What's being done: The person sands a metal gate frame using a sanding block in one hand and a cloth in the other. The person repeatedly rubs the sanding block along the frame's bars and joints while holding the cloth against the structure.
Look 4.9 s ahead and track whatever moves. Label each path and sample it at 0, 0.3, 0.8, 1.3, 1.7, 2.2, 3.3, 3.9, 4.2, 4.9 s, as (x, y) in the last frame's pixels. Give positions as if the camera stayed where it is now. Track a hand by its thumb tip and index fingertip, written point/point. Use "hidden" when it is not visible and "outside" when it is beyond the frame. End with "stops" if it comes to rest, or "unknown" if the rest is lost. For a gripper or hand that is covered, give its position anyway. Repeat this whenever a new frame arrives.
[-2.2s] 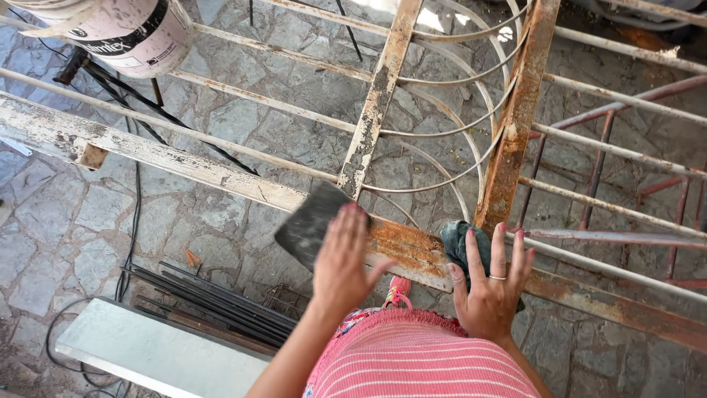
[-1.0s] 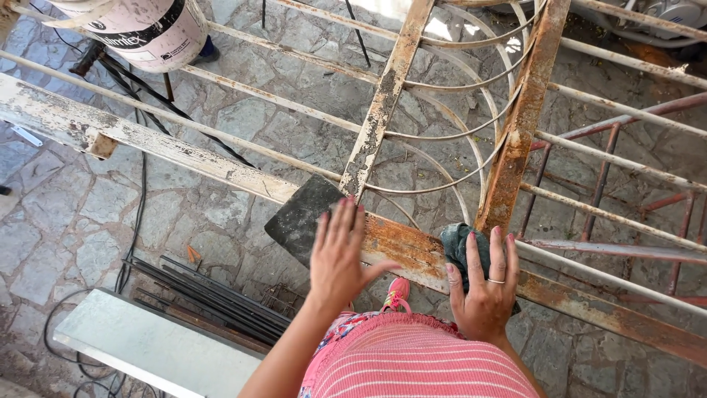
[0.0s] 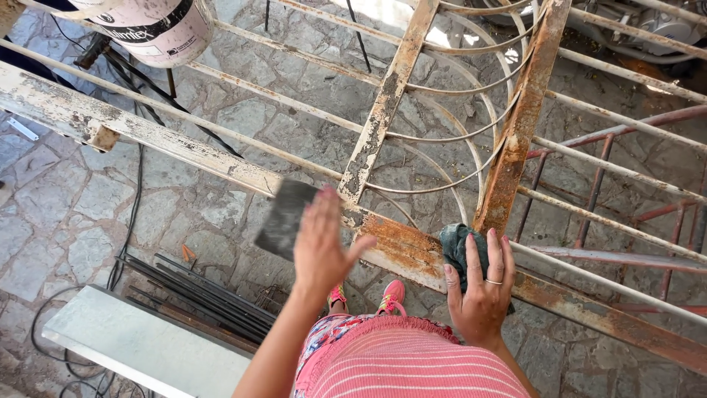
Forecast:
dark square sandpaper sheet: (293, 221) (289, 215) (285, 211) (296, 218) (297, 219) (313, 223) (268, 209) (319, 214) (309, 217) (298, 214)
left hand: (377, 239)/(333, 191) (377, 235)/(334, 189) (377, 235)/(330, 187) (388, 246)/(340, 197) (389, 251)/(341, 197) (405, 285)/(360, 217) (350, 248)/(312, 194) (416, 271)/(372, 201) (399, 266)/(358, 202) (378, 271)/(353, 209)

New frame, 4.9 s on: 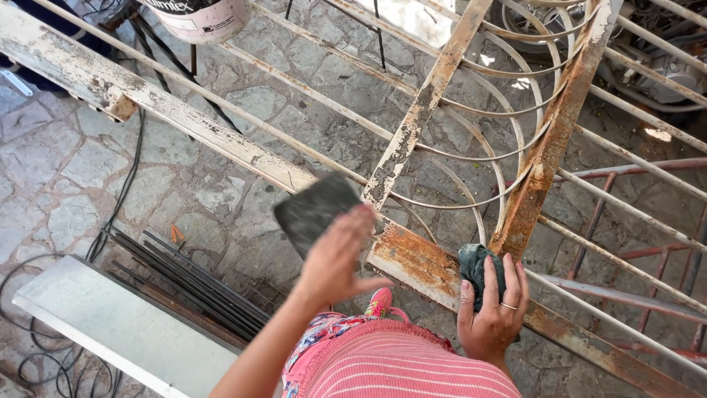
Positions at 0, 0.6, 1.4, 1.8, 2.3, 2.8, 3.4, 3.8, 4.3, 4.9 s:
dark square sandpaper sheet: (319, 216) (333, 218) (300, 194) (282, 188) (196, 153) (201, 152) (201, 150) (203, 149) (301, 192) (332, 214)
dark green cloth: (484, 275) (481, 276) (479, 274) (485, 276) (423, 258) (358, 210) (383, 218) (359, 191) (552, 254) (483, 277)
left hand: (395, 284)/(375, 218) (398, 297)/(388, 227) (371, 255)/(357, 193) (364, 243)/(339, 178) (270, 180)/(256, 141) (259, 176)/(257, 144) (260, 176)/(259, 144) (262, 175)/(259, 143) (358, 242)/(360, 200) (401, 253)/(387, 210)
right hand: (468, 282)/(488, 259) (474, 280)/(487, 260) (476, 277)/(489, 257) (482, 278)/(496, 260) (405, 273)/(391, 243) (346, 232)/(325, 215) (371, 236)/(352, 217) (338, 189)/(317, 167) (591, 264)/(603, 238) (488, 285)/(495, 256)

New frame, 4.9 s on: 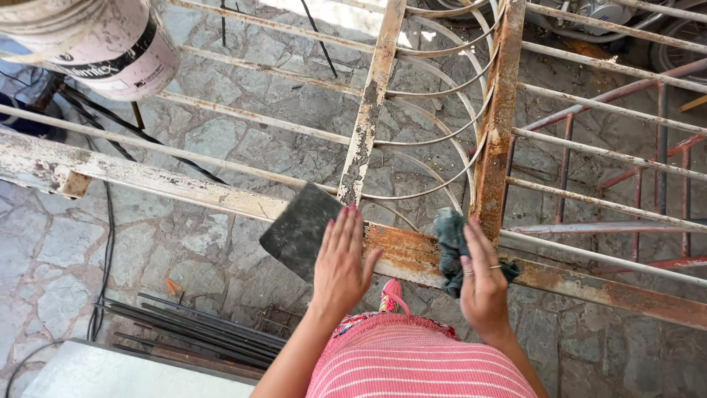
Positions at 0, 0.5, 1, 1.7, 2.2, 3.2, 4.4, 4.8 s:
dark square sandpaper sheet: (307, 232) (321, 231) (293, 238) (198, 381) (139, 294) (329, 214) (344, 176) (341, 183)
dark green cloth: (464, 252) (458, 252) (450, 238) (120, 160) (272, 206) (555, 280) (527, 254) (527, 255)
left hand: (383, 250)/(359, 213) (393, 258)/(379, 220) (278, 268)/(273, 231) (198, 385)/(189, 377) (159, 322)/(147, 301) (382, 250)/(356, 189) (395, 214)/(371, 149) (394, 221)/(368, 155)
right hand: (471, 259)/(469, 230) (460, 259)/(456, 231) (472, 244)/(464, 208) (87, 177)/(51, 164) (269, 221)/(238, 216) (572, 302)/(571, 262) (529, 253)/(535, 232) (526, 249)/(535, 231)

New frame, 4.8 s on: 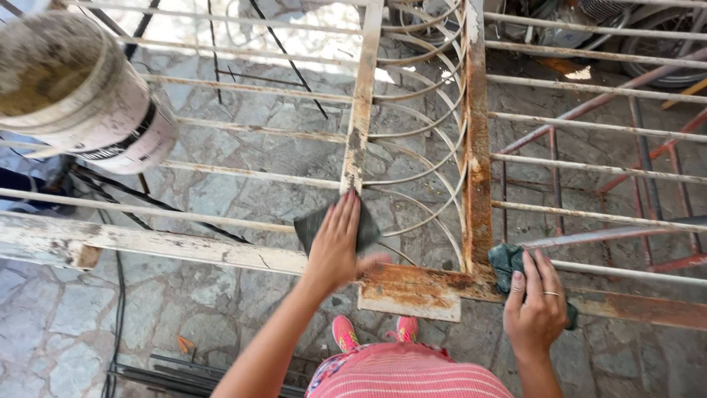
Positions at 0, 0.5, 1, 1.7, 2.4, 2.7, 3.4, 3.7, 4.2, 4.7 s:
dark square sandpaper sheet: (335, 228) (335, 223) (344, 188) (347, 190) (334, 227) (335, 223) (331, 225) (333, 211) (339, 213) (319, 267)
dark green cloth: (521, 279) (518, 278) (520, 278) (521, 276) (522, 274) (524, 275) (522, 274) (522, 273) (524, 275) (517, 246)
left hand: (388, 259)/(357, 199) (378, 257)/(362, 197) (397, 197)/(360, 155) (402, 211)/(367, 162) (380, 266)/(360, 203) (380, 263)/(360, 199) (386, 267)/(358, 201) (391, 245)/(358, 184) (396, 241)/(365, 184) (385, 303)/(343, 238)
right hand: (520, 273)/(526, 254) (514, 267)/(531, 250) (513, 268)/(533, 249) (508, 270)/(530, 248) (504, 274)/(528, 249) (506, 275)/(531, 250) (503, 274)/(529, 250) (502, 275)/(528, 248) (504, 278)/(530, 251) (536, 245)/(530, 216)

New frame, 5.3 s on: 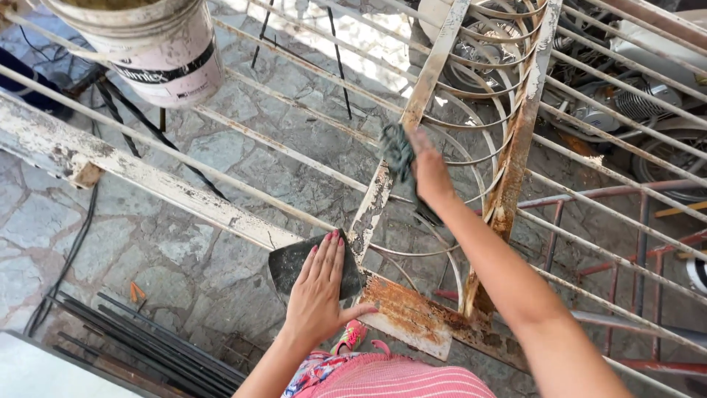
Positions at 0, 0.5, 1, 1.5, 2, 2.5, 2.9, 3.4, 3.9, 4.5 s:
dark square sandpaper sheet: (314, 269) (312, 267) (317, 268) (361, 224) (369, 214) (356, 190) (347, 207) stops
dark green cloth: (404, 166) (398, 226) (408, 231) (577, 331) (533, 329) stops
left hand: (378, 310)/(341, 241) (379, 306)/(339, 240) (371, 293)/(344, 242) (414, 223)/(398, 191) (401, 251)/(409, 220) (393, 205)/(388, 170) (377, 228)/(381, 195) (382, 236)/(384, 198) (389, 236)/(391, 199) (389, 232)/(393, 202)
right hand: (421, 158)/(410, 124) (388, 237)/(363, 228) (406, 255)/(378, 242) (584, 329)/(604, 307) (534, 325)/(542, 312) stops

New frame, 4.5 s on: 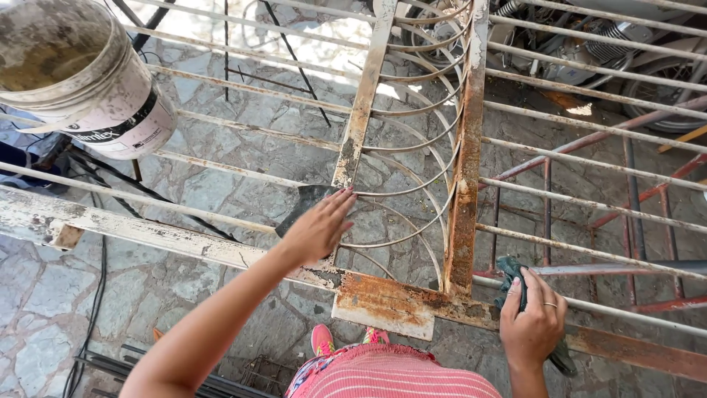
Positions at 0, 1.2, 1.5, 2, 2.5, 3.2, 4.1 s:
dark square sandpaper sheet: (308, 211) (309, 208) (315, 192) (310, 205) (301, 226) (307, 213) (304, 195)
left hand: (355, 226)/(356, 197) (366, 224)/(347, 182) (371, 201)/(352, 164) (368, 223)/(350, 179) (363, 252)/(349, 205) (366, 230)/(340, 177) (368, 228)/(343, 174)

